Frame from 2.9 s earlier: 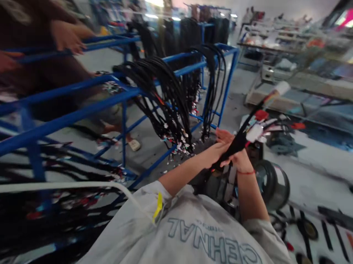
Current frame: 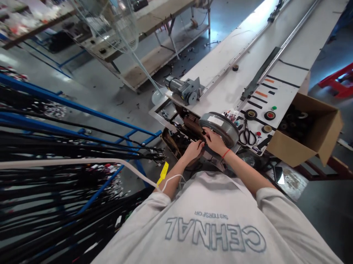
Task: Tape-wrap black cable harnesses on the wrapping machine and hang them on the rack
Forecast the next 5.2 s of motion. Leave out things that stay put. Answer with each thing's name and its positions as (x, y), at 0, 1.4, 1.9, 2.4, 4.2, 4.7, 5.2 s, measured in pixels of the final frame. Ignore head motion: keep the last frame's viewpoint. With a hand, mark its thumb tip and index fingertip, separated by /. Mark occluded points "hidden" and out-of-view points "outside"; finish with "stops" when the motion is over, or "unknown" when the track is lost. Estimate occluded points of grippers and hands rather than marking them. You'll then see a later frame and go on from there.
black cable harness with connectors: (205, 139) (212, 118) (215, 119) (219, 121) (212, 138) (212, 138) hidden
gray sliding clamp with long lever: (259, 76) (259, 76) (238, 103) (240, 98) stops
left hand: (203, 143)/(204, 147) (208, 137)/(209, 135) unknown
right hand: (207, 138)/(202, 133) (239, 82)/(245, 85) (234, 98)/(237, 104) (267, 107)/(264, 106) (262, 132)/(273, 135) (263, 132)/(273, 134) (258, 131)/(273, 135)

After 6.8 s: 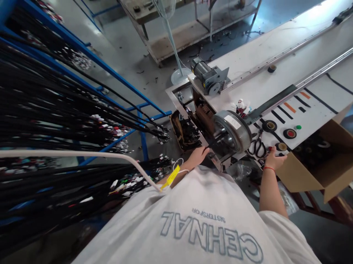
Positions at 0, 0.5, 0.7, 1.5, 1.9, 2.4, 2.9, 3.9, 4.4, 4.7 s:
black cable harness with connectors: (216, 140) (211, 146) (210, 145) (216, 141) (218, 142) (209, 145) (211, 141) (205, 144) (212, 142) (210, 143)
left hand: (209, 148)/(207, 154) (209, 156)/(206, 159) (200, 157)/(197, 161) (210, 144)/(207, 151) (211, 146)/(208, 153) (203, 158)/(199, 159) (206, 147)/(202, 154) (197, 160)/(193, 160) (200, 159)/(195, 160) (206, 152)/(201, 155)

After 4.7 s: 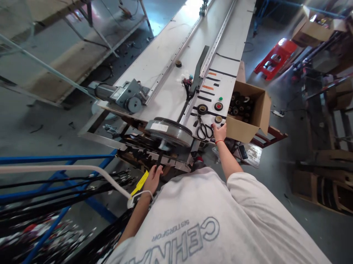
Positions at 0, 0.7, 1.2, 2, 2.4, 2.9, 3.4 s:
left hand: (161, 165)/(162, 170) (161, 159)/(163, 166) (161, 173)/(160, 177) (159, 167)/(162, 169) (166, 157)/(166, 158) (168, 160)/(168, 161) (161, 166)/(163, 172)

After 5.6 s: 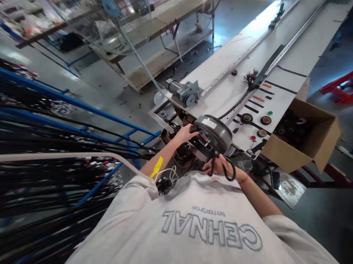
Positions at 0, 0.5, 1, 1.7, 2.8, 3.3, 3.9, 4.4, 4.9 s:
black cable harness with connectors: (221, 118) (221, 120) (229, 125) (224, 124) (225, 123) (208, 142) (201, 149) (197, 152) (207, 144)
black scissors: (219, 161) (241, 159) (238, 139) stops
left hand: (198, 133)/(195, 129) (201, 137)/(200, 149) (214, 144)/(211, 152) (204, 149)/(202, 149) (205, 150)/(205, 151) (203, 148)/(200, 154) (190, 162)/(186, 171) (187, 164)/(186, 171) (204, 149)/(202, 155)
right hand: (218, 154)/(210, 165) (239, 151)/(238, 167) (251, 129)/(252, 127) (263, 118)/(269, 115) (262, 118)/(270, 114) (249, 135)/(250, 129) (236, 139)/(235, 134) (234, 139)/(233, 135) (234, 140)/(232, 137)

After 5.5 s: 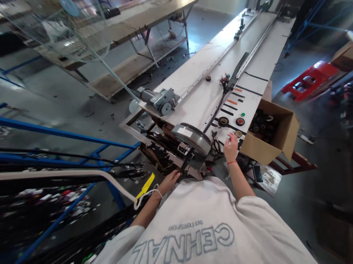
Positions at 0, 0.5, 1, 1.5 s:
right hand: (227, 140)/(225, 135) (238, 118)/(241, 116) stops

